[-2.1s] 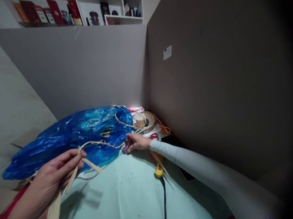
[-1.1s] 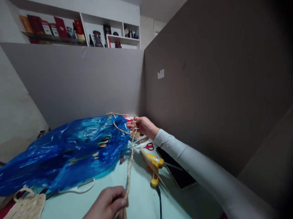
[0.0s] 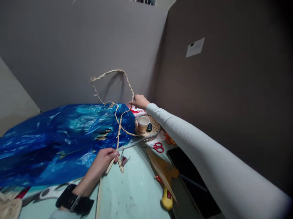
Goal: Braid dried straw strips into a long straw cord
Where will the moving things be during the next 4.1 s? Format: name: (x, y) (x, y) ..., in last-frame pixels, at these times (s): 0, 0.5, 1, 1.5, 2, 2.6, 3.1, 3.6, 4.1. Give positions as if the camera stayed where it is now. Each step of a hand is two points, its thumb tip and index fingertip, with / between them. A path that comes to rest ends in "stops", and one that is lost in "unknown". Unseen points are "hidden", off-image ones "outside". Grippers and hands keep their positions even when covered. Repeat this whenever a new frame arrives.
braided straw cord: (120, 125) (120, 130) (124, 132) (123, 132) (124, 132) (126, 133) (128, 134) stops
left hand: (120, 152)/(120, 151) (122, 155)/(122, 152) (122, 161)/(121, 165) (122, 161)/(121, 161) (123, 161)/(122, 162) (123, 163)/(122, 167) (122, 166)/(124, 168) (123, 162)/(123, 165) (124, 166)/(125, 165)
right hand: (129, 101)/(130, 100) (131, 156)/(131, 156) (127, 163)/(127, 164) (129, 161)/(127, 161) (127, 164)/(130, 154) (128, 161)/(132, 155) (129, 159)/(135, 153) (129, 157)/(137, 153) (127, 159)/(136, 154)

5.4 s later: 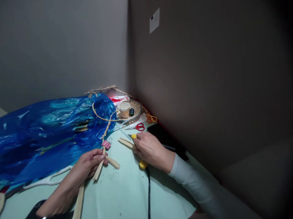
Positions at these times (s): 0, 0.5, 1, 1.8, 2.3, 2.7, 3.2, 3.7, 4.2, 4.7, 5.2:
flat dried straw strip: (128, 144) (121, 140) (118, 131) (100, 141) (107, 151) (109, 147) (106, 150) (105, 152) (105, 150) (105, 158) (105, 151)
left hand: (109, 153)/(106, 160) (109, 155)/(109, 159) (108, 155)/(109, 159) (106, 155)/(108, 153) (105, 155)/(108, 153) (104, 155)/(105, 150) (104, 155)/(107, 151) (105, 154)/(108, 151) (105, 150)/(106, 154) (103, 149)/(105, 155) (106, 151)/(108, 153)
right hand: (134, 148)/(137, 149) (126, 133)/(119, 133) (125, 132)/(119, 136) (108, 147)/(107, 157) (111, 156)/(115, 161) (115, 155)/(119, 158) (121, 160)/(109, 160) (120, 161)/(108, 160) (115, 154)/(109, 157) (113, 179)/(105, 176) (120, 157)/(118, 159)

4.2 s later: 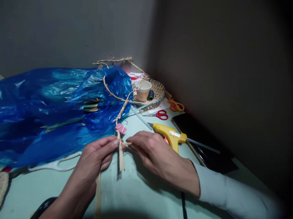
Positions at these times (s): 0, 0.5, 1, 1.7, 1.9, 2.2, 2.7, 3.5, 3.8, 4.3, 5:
flat dried straw strip: (127, 145) (128, 153) (128, 142) (128, 146) (127, 146) (133, 145) (139, 159) (155, 194) (166, 196) (154, 193) (160, 196)
left hand: (122, 140)/(121, 143) (120, 138)/(121, 144) (124, 142)/(124, 143) (124, 138)/(123, 147) (123, 138)/(123, 147) (123, 140)/(123, 147) (123, 140)/(121, 147) (125, 145)/(125, 146) (126, 146)/(127, 146) (119, 148)/(124, 151) (134, 164)/(133, 159)
right hand: (135, 146)/(127, 148) (134, 178)/(123, 172) (141, 150)/(138, 152) (138, 153)/(138, 157) (137, 154)/(138, 158) (135, 159)/(135, 162) (129, 150)/(124, 150) (122, 141)/(122, 154) (125, 144)/(126, 155) (129, 144)/(129, 151) (128, 146)/(126, 152)

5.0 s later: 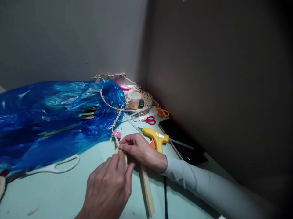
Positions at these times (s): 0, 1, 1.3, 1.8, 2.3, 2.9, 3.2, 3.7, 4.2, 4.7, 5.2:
flat dried straw strip: (146, 187) (148, 201) (136, 196) (116, 188) (120, 188) (111, 192) (106, 194) (96, 198) (97, 197) (94, 197) (93, 201)
left hand: (125, 161)/(124, 158) (124, 148)/(118, 158) unknown
right hand: (121, 147)/(119, 152) (126, 157)/(125, 157) (118, 166)/(117, 163) (119, 145)/(123, 157) (122, 148)/(123, 154) (122, 151)/(118, 157) (124, 152)/(124, 160) (123, 149)/(121, 157) (125, 149)/(127, 159) (124, 148)/(125, 157) (126, 148)/(129, 158)

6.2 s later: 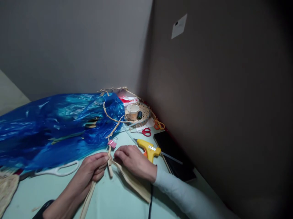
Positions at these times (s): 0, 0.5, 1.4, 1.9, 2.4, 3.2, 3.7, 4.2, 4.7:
flat dried straw strip: (89, 198) (84, 206) (82, 213) (85, 210) (87, 205) outside outside hidden hidden
left hand: (112, 155)/(109, 162) (113, 156)/(109, 163) (115, 157)/(112, 166) (115, 158)/(112, 166) (115, 159)/(114, 161) (114, 159)/(112, 159) (114, 160)/(112, 161) (111, 163)/(111, 170) (108, 179)/(115, 166)
right hand: (117, 153)/(116, 163) (108, 151)/(114, 155) (118, 160)/(120, 167) (117, 164)/(119, 170) (111, 178)/(109, 177) (115, 161)/(114, 167) (114, 159)/(114, 168) (117, 159)/(116, 164) (115, 162)/(113, 164)

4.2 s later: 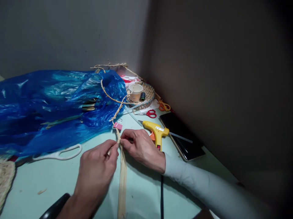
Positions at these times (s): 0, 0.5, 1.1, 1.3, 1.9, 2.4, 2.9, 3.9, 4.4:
flat dried straw strip: hidden hidden (141, 180) (138, 179) (153, 196) (152, 187) (152, 180) (153, 172) (155, 171)
left hand: (118, 145)/(119, 151) (118, 160)/(122, 148) (127, 140)/(125, 141) (126, 140)/(123, 145) (124, 143)/(121, 146) (120, 139)/(119, 144) (123, 143)/(120, 141) (115, 143)/(116, 151) (120, 160)/(126, 152)
right hand: (124, 141)/(123, 146) (122, 143)/(120, 146) (122, 141)/(122, 145) (123, 141)/(122, 146) (123, 147)/(124, 152) (114, 154)/(121, 151) (126, 144)/(122, 141) (121, 147)/(123, 147) (120, 145)/(121, 146)

